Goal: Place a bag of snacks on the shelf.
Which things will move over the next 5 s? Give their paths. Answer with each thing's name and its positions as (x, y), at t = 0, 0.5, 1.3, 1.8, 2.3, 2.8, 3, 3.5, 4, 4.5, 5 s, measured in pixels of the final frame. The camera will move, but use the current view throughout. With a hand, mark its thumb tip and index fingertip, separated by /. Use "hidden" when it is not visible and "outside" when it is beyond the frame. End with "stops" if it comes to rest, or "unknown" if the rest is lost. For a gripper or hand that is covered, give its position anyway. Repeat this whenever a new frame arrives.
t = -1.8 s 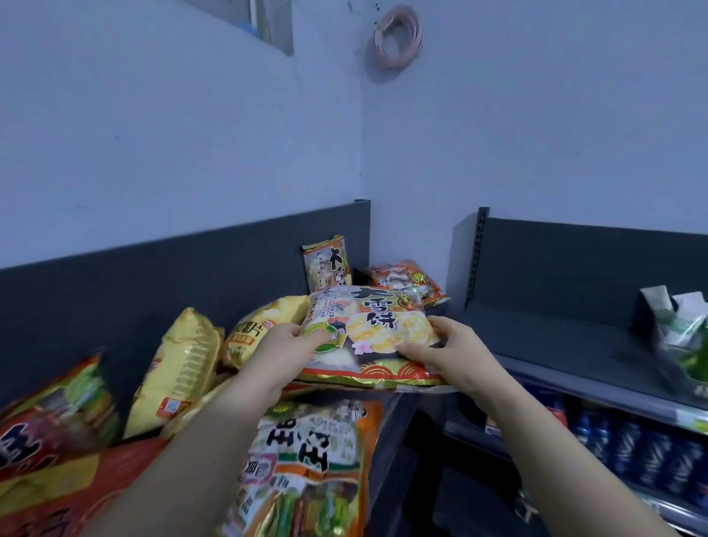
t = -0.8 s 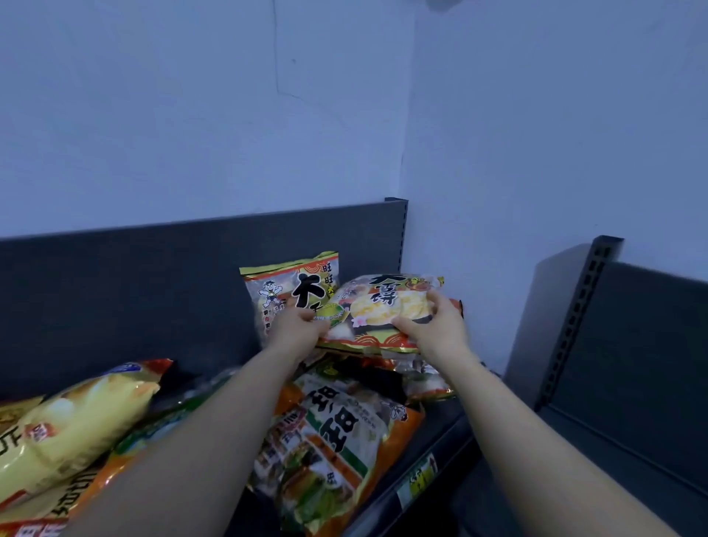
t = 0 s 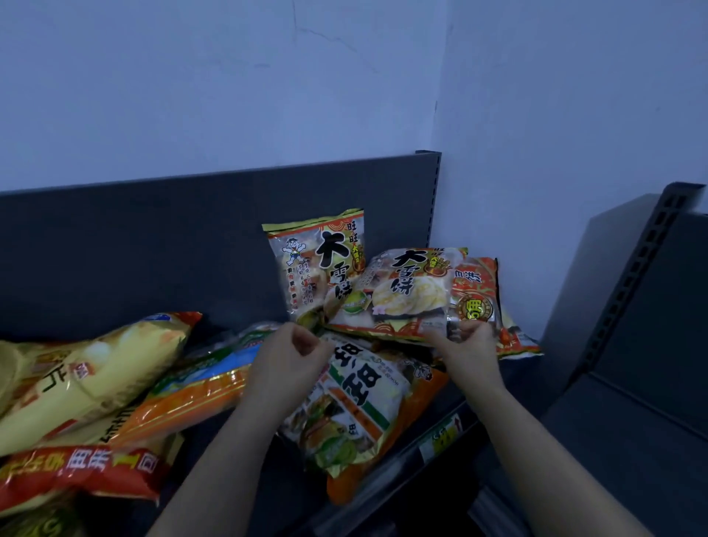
orange, green and blue snack bag: (205, 382) (205, 382) (239, 381) (234, 381) (254, 353) (307, 239) (373, 225) (396, 277) (393, 276) (405, 281) (405, 281)
white and orange rice cracker bag: (360, 410) (363, 391) (376, 391) stops
yellow potato chip bag: (94, 376) (94, 376) (94, 376) (94, 376) (94, 376) (94, 376) (94, 376) (94, 376) (94, 376) (175, 363) (159, 384)
left hand: (334, 338)/(319, 344) (375, 428)/(349, 398) (181, 408)/(136, 415) (180, 381)/(149, 440) (190, 345)/(177, 374) (249, 233)/(225, 238) (323, 252)/(309, 238) (356, 305)/(344, 299) (330, 298)/(310, 292) (132, 355)/(102, 364) (92, 365)/(88, 390)
right hand: (420, 328)/(452, 328) (411, 370)/(436, 353) (340, 333)/(348, 326) (280, 334)/(302, 335) (315, 312)/(318, 316) (403, 220)/(404, 210) (462, 208)/(468, 191) (449, 294)/(449, 275) (402, 282)/(408, 260) (222, 323)/(240, 298) (207, 354)/(219, 380)

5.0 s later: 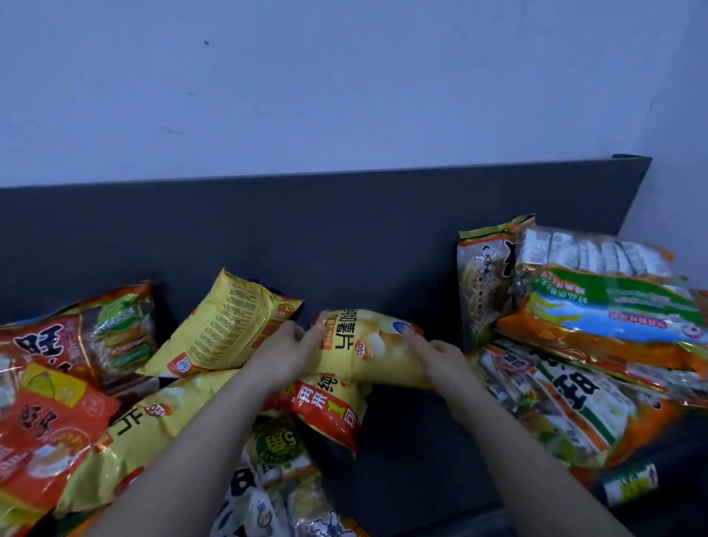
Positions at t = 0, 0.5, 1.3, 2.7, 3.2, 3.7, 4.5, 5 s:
yellow potato chip bag: (365, 348) (369, 352) (383, 332) outside hidden hidden outside outside
yellow potato chip bag: (326, 404) (327, 406) (372, 401) outside hidden hidden outside outside
left hand: (324, 320)/(310, 338) (341, 316)/(316, 340) (361, 314)/(343, 336) unknown
right hand: (404, 331)/(407, 356) (407, 353)/(416, 351) (422, 331)/(430, 321) (61, 436)/(131, 326) unknown

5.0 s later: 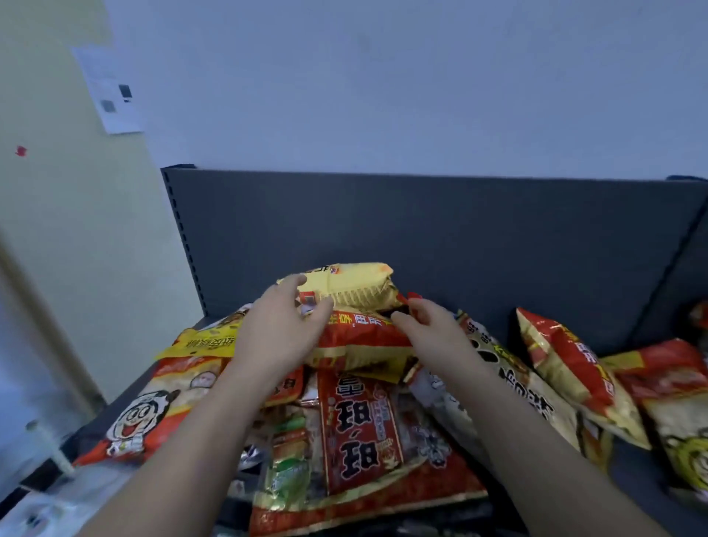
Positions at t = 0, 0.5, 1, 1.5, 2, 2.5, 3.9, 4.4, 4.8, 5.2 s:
yellow potato chip bag: (354, 338) (344, 349) (344, 349) (344, 349) (344, 349) (344, 349) hidden hidden hidden hidden
red rice cracker bag: (360, 443) (352, 444) (364, 457) (365, 531) outside outside hidden outside outside outside
left hand: (332, 294)/(308, 276) (322, 478)/(278, 427) (322, 467)/(284, 414) outside/(284, 448) outside/(281, 454) outside outside outside outside outside
right hand: (392, 307)/(401, 299) (422, 457)/(439, 424) (442, 465)/(458, 433) (421, 524)/(462, 470) outside outside unknown

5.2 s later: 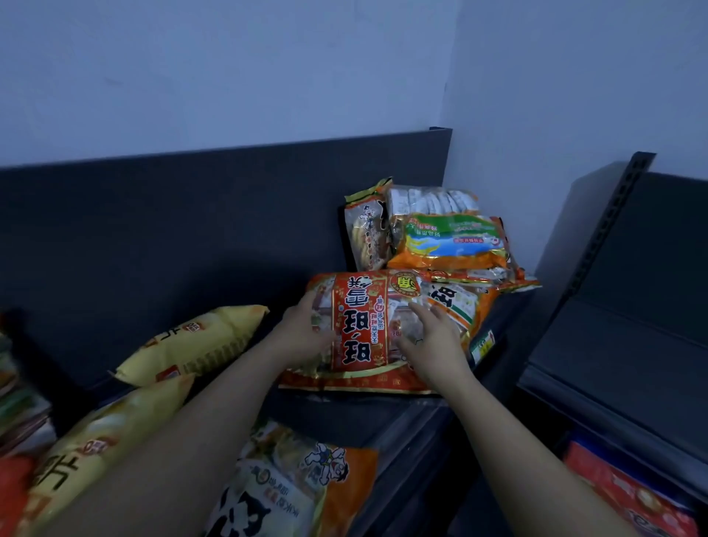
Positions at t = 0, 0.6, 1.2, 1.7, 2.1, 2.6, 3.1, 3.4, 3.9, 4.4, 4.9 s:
red rice cracker bag: (360, 332) (368, 357) stops
white and orange rice cracker bag: (282, 493) (282, 493) (289, 495) (377, 275) (372, 275) (375, 274) (385, 272) stops
yellow potato chip bag: (194, 345) (194, 345) (194, 345) (194, 345) (194, 345) (194, 345) (194, 345) (194, 345) (194, 345) (212, 346) (179, 416)
yellow potato chip bag: (100, 443) (100, 443) (100, 443) (100, 443) (100, 443) (100, 443) (100, 443) (122, 494) (187, 488) (187, 511) (187, 511)
left hand: (342, 331)/(320, 291) (186, 500)/(133, 513) (253, 504)/(200, 481) (356, 281)/(312, 248) (371, 292)/(334, 258) (353, 284)/(324, 267) (129, 406)/(90, 388) (132, 444)/(104, 432) (174, 420)/(148, 393) (161, 354)/(155, 333) (81, 421)/(93, 420)
right hand: (396, 335)/(410, 300) (263, 444)/(275, 400) (296, 435)/(305, 373) (405, 250)/(418, 213) (399, 263)/(403, 244) (389, 261)/(396, 235) (263, 337)/(266, 302) (166, 454)/(189, 393) (234, 407)/(252, 368) (248, 333)/(264, 313) (236, 371)/(269, 367)

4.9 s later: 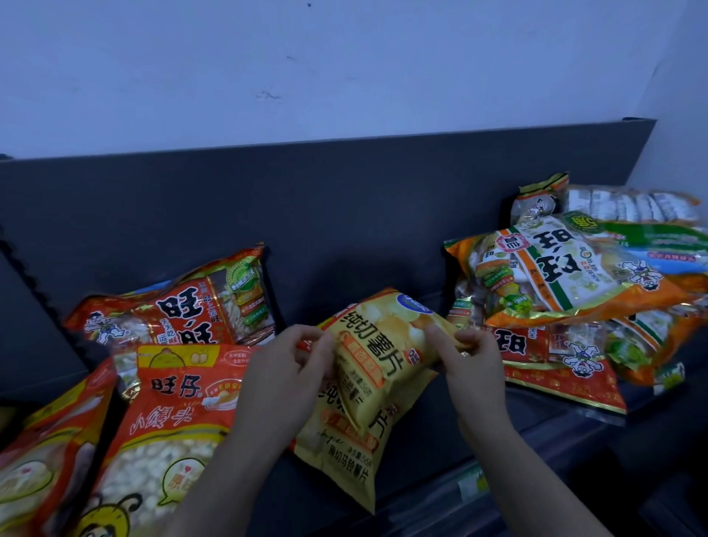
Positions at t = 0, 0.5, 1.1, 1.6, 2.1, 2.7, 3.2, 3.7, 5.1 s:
yellow potato chip bag: (382, 349) (380, 375) (375, 354) (85, 507) hidden hidden hidden hidden outside
yellow potato chip bag: (354, 437) (354, 437) (363, 442) outside outside hidden outside outside outside
left hand: (332, 329)/(331, 332) (356, 346)/(330, 346) (340, 371)/(342, 356) outside/(10, 535) unknown
right hand: (427, 325)/(447, 331) (396, 366)/(432, 321) (406, 370)/(409, 335) (175, 496)/(166, 449) unknown

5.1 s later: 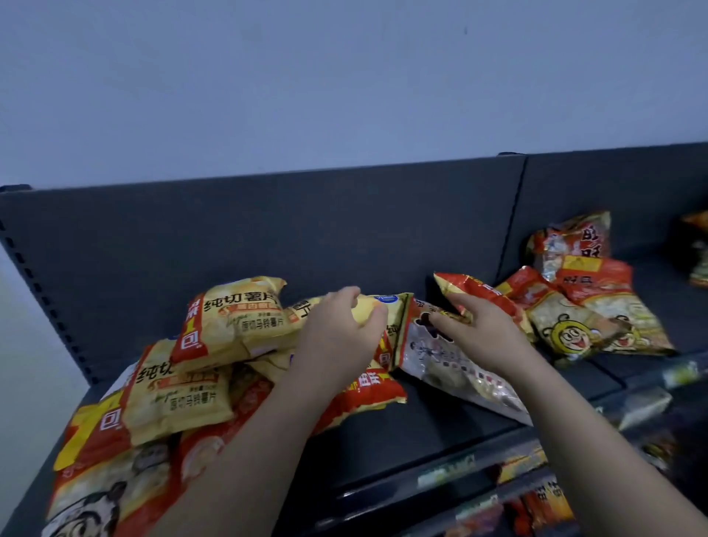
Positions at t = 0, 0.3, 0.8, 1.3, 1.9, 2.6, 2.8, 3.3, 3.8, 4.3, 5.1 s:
white snow rice cracker bag: (459, 365) (476, 356) (495, 387) (487, 401) (508, 394) outside outside outside outside outside outside
left hand: (383, 303)/(361, 289) (441, 339)/(408, 333) (441, 354)/(404, 332) (506, 418)/(485, 460) (527, 404)/(486, 387) outside/(695, 353) outside outside outside outside outside
right hand: (429, 312)/(445, 290) (511, 363)/(523, 354) (549, 406)/(550, 392) (518, 371)/(518, 348) (563, 394)/(555, 396) outside outside outside outside outside outside

